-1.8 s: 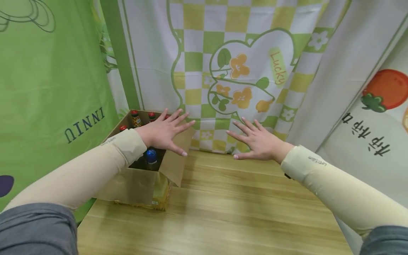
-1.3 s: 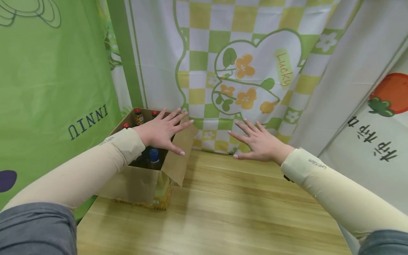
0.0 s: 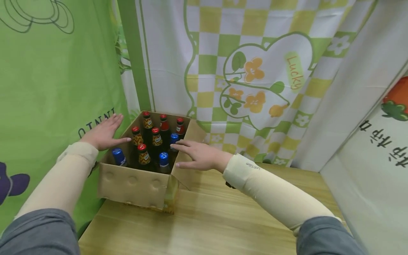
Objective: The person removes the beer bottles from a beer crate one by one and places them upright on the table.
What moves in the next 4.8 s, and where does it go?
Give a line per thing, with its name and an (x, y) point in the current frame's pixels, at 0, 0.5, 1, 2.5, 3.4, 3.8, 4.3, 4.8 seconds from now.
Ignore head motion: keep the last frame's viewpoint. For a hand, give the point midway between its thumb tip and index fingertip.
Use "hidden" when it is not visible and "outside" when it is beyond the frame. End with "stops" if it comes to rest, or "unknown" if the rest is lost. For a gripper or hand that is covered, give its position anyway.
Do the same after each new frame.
clear beer bottle with blue cap: (164, 164) (164, 164) (164, 163) (162, 136) (237, 145) (234, 147) (223, 150) (218, 149)
right hand: (177, 154) (173, 156) (168, 156) (176, 94) (245, 116) (245, 129) (234, 130) (229, 131)

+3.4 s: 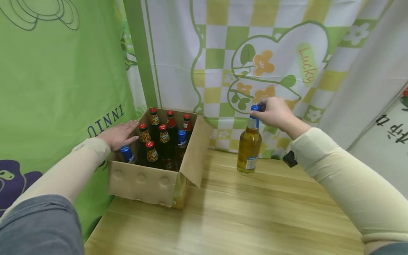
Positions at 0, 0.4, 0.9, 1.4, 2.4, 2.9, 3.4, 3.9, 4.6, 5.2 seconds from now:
clear beer bottle with blue cap: (250, 144) (245, 145) (234, 149) (229, 148) (222, 152) stops
clear beer bottle with blue cap and blue label: (182, 145) (182, 145) (182, 145) (182, 145) (182, 145) (182, 145) (179, 145) (177, 147) (177, 137) (189, 102)
right hand: (255, 112) (254, 125) (243, 127) (237, 128) (209, 117) (185, 131) (183, 135) (180, 135) (183, 104) (203, 55)

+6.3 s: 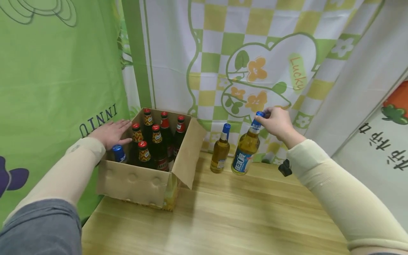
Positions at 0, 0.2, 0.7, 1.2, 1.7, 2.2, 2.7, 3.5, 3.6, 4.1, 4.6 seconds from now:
clear beer bottle with blue cap and blue label: (247, 147) (248, 150) (243, 154) (238, 154) (237, 153) (234, 153) (224, 158) stops
green beer bottle with red neck label: (179, 133) (179, 133) (179, 133) (179, 133) (179, 133) (179, 133) (179, 133) (179, 133) (179, 133) (161, 134) (167, 133)
right hand: (260, 117) (261, 124) (257, 131) (251, 133) (248, 131) (246, 131) (241, 120) (192, 110) (188, 113) (182, 118) (182, 121)

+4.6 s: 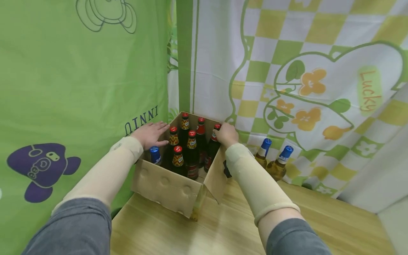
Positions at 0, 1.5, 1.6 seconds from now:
green beer bottle with red neck label: (212, 147) (219, 124) (222, 116)
right hand: (219, 128) (232, 92) (238, 85)

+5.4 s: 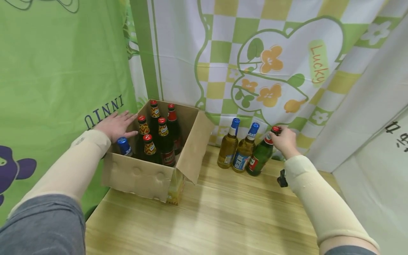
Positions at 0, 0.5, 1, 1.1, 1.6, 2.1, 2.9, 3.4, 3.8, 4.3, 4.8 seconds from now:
green beer bottle with yellow patterned neck: (150, 149) (150, 149) (150, 149) (150, 149) (150, 149) (149, 150) (153, 145) (161, 125) (190, 101) (248, 148) (274, 158)
right hand: (275, 130) (272, 120) (215, 98) (200, 103) (160, 128) (151, 140) (154, 132) (164, 82) (201, 47) (258, 103) (289, 126)

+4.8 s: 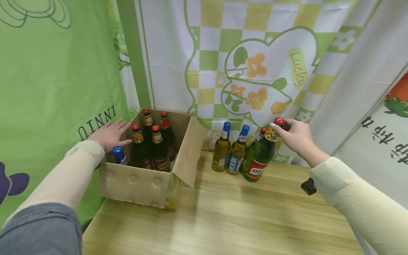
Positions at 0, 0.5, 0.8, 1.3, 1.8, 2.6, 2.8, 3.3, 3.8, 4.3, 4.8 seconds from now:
green beer bottle with yellow patterned neck: (261, 154) (274, 166) (276, 165) (271, 160) (270, 154) (258, 152) stops
right hand: (275, 125) (287, 141) (289, 142) (285, 138) (284, 134) (277, 120) (258, 105) (196, 101) (162, 123) (157, 134) (155, 133)

